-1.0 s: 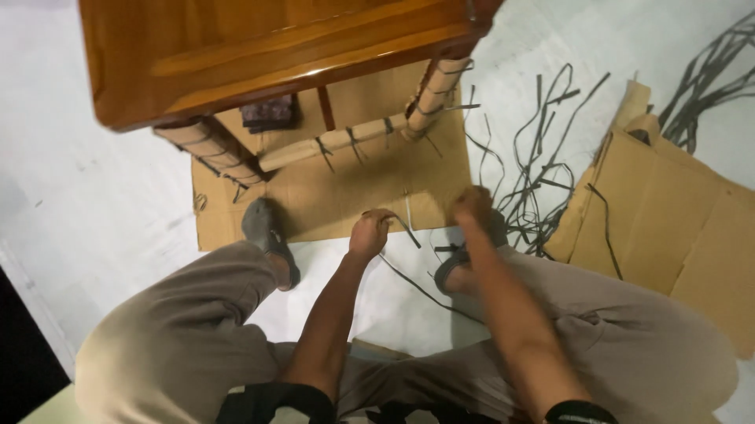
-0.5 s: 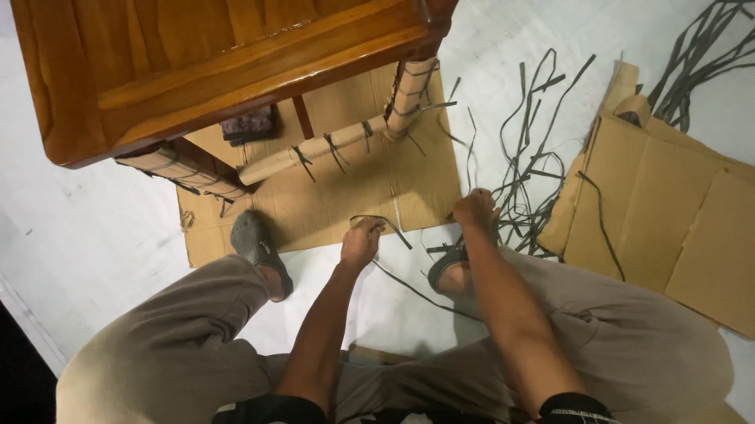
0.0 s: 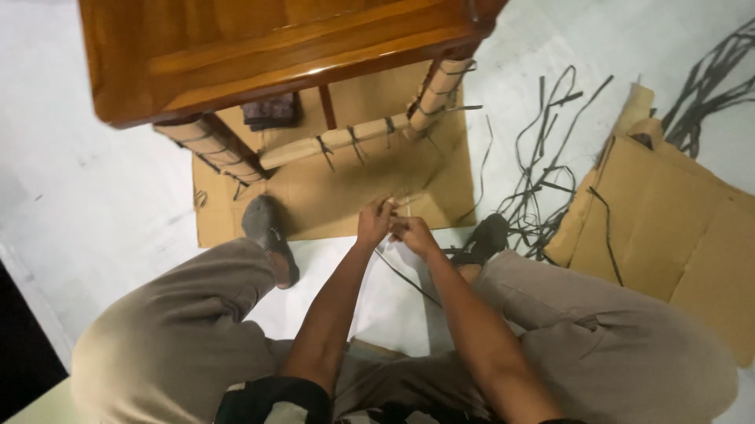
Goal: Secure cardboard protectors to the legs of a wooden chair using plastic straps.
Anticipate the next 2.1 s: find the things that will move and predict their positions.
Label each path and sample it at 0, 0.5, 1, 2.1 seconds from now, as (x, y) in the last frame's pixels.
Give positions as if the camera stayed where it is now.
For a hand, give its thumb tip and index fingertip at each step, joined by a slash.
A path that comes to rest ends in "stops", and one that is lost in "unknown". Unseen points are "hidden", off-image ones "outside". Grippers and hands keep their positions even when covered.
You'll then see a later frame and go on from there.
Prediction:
black plastic strap: (387, 257) (385, 246) (393, 233) (350, 190)
left hand: (393, 204)/(394, 203) (384, 215)/(386, 213) (366, 229)/(368, 228) (332, 158)/(327, 132)
right hand: (393, 227)/(389, 228) (409, 194)/(411, 191) (402, 181)/(392, 194) (339, 161)/(340, 161)

